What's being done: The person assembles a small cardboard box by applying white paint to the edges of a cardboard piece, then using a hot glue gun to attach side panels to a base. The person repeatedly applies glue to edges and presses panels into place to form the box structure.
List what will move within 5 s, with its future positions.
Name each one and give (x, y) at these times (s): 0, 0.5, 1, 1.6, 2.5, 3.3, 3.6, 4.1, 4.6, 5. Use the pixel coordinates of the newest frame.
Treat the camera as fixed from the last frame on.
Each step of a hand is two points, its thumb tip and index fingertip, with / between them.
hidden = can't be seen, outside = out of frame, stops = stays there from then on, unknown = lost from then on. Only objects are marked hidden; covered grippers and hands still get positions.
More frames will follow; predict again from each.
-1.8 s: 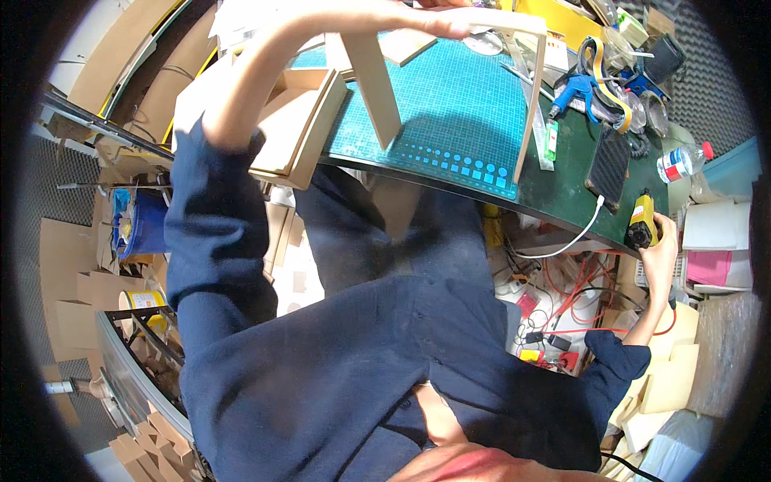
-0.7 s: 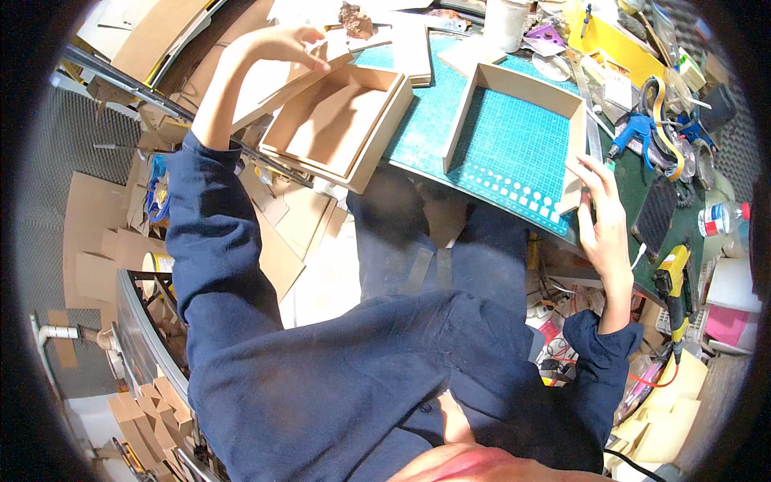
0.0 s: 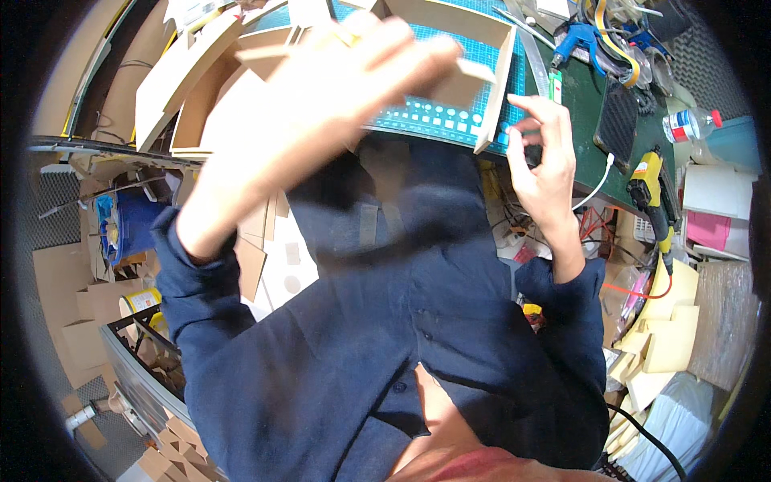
three-sided cardboard box frame: (428, 54) (428, 54) (428, 54) (421, 68) (416, 75) stops
cardboard side panel strip: (373, 63) (404, 118) (396, 122) (387, 118) stops
left hand: (395, 94)/(438, 45) (445, 145)/(458, 122) (440, 143)/(447, 121) (447, 153)/(465, 136) (441, 145)/(457, 135) (439, 147)/(460, 137) stops
right hand: (517, 135)/(516, 102) (489, 169)/(498, 141) (464, 169)/(481, 144) (450, 162)/(461, 152) (442, 159)/(458, 156) (443, 160)/(454, 156) (442, 160)/(456, 157) (448, 159)/(459, 154) (650, 203)/(669, 181) (650, 212)/(666, 179)

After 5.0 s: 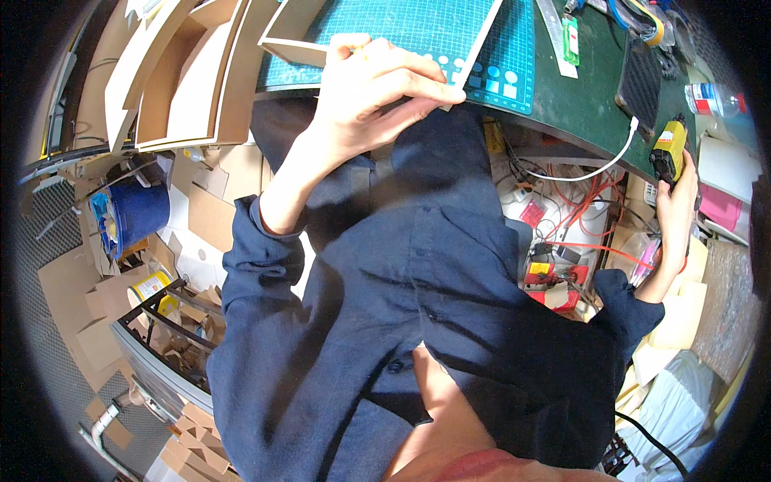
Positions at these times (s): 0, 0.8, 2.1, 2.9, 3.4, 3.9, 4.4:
yellow and black nail gun: (670, 157) (562, 175) (525, 157) (531, 155) stops
right hand: (669, 183)/(687, 151) (531, 189)/(548, 158) (494, 170)/(505, 139) (495, 169)/(507, 136) stops

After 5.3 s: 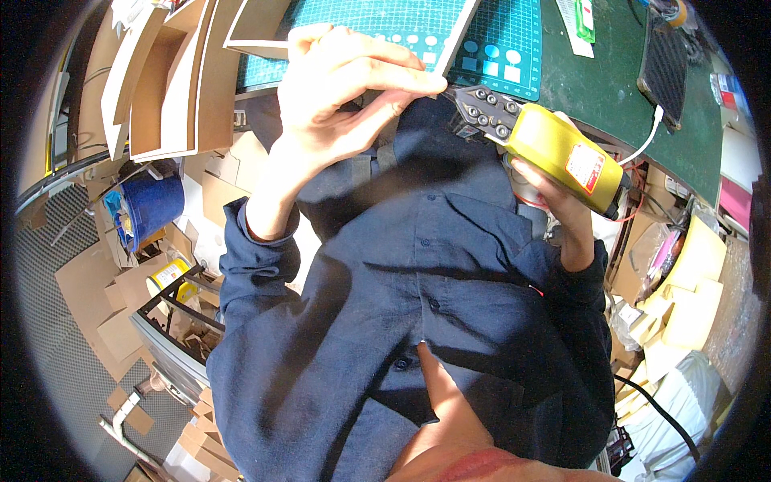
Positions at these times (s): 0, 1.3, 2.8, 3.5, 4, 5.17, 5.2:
three-sided cardboard box frame: (359, 14) outside outside outside outside stops
cardboard side panel strip: (330, 57) (364, 46) outside (339, 51) (328, 60) (333, 49) (334, 49)
yellow and black nail gun: (549, 145) (717, 204) (703, 177) stops
left hand: (418, 93)/(438, 84) (252, 48)/(257, 24) unknown
right hand: (506, 160)/(521, 122) (714, 219)/(725, 198) (520, 62)/(451, 18) (456, 146)/(472, 108) (430, 116)/(470, 79) (435, 104)/(450, 95) (435, 104)/(450, 96)

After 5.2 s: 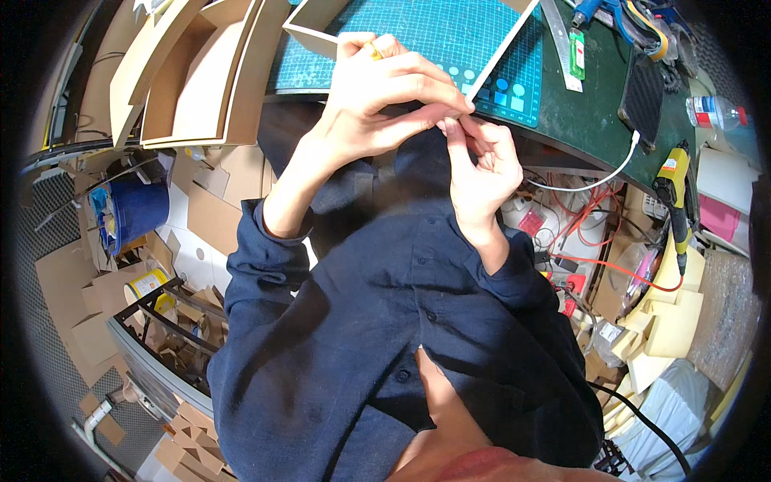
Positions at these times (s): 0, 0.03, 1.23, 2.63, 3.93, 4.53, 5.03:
three-sided cardboard box frame: (416, 24) (416, 24) (416, 5) (421, 18) (414, 30) stops
yellow and black nail gun: (676, 188) (676, 188) (676, 188) (672, 181) (525, 168) stops
right hand: (444, 127)/(458, 120) (444, 127)/(458, 120) (447, 130)/(462, 125) (663, 185)/(691, 180) (498, 182)/(505, 156) stops

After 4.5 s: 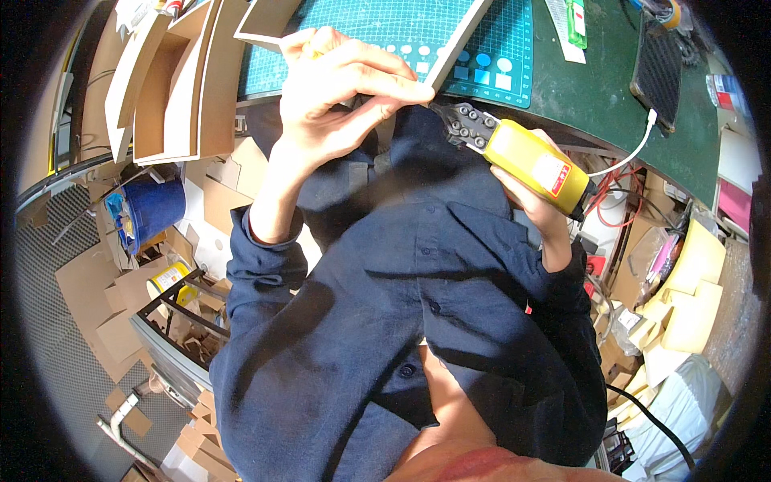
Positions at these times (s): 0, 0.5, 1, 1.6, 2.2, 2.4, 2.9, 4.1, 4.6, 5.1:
three-sided cardboard box frame: (366, 17) (364, 18) (363, 20) (363, 21) (364, 20) (363, 20) (366, 7) outside outside outside
yellow and black nail gun: (522, 154) (523, 155) (525, 154) (530, 155) (530, 156) (530, 155) (603, 196) (670, 270) (650, 247) (723, 226)
left hand: (404, 96)/(415, 87) (404, 93)/(415, 86) (405, 94)/(414, 87) (405, 100)/(425, 87) (400, 91)/(414, 82) (397, 91)/(415, 82) (393, 88)/(427, 75) (563, 263)/(641, 253) (578, 378)/(660, 337) (366, 68)/(395, 38)
right hand: (490, 168)/(498, 140) (490, 166)/(497, 139) (491, 166)/(501, 137) (494, 164)/(503, 135) (492, 165)/(504, 136) (493, 165)/(503, 137) (564, 202)/(582, 180) (678, 277)/(674, 243) (669, 274)/(646, 294) (716, 248)/(731, 229)

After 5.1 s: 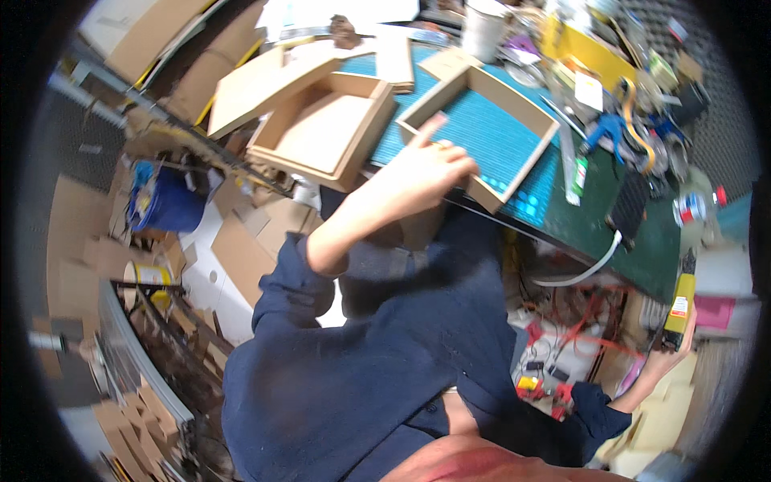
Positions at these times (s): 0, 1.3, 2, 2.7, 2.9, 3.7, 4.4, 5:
three-sided cardboard box frame: (482, 130) (454, 149) (456, 154) (464, 144) (466, 146) (472, 144) (502, 137) (483, 158)
cardboard side panel strip: (446, 169) (446, 158) (436, 207) (454, 194) (452, 194) (504, 196) (543, 164) (539, 192)
yellow and black nail gun: (679, 307) (651, 247) (655, 253) stops
left hand: (451, 184)/(475, 171) (454, 169)/(486, 160) (447, 228)/(477, 216) (470, 208)/(494, 188) (462, 202)/(482, 175) (447, 221)/(445, 208) (480, 192)/(469, 185) (486, 223)/(495, 197)
right hand: (675, 326)/(687, 307) (642, 263)/(660, 234) (533, 194)/(524, 187) (541, 167)/(525, 147) (537, 162)/(552, 138) (526, 129)/(522, 111) (506, 240)/(513, 202) (520, 214)/(522, 192)

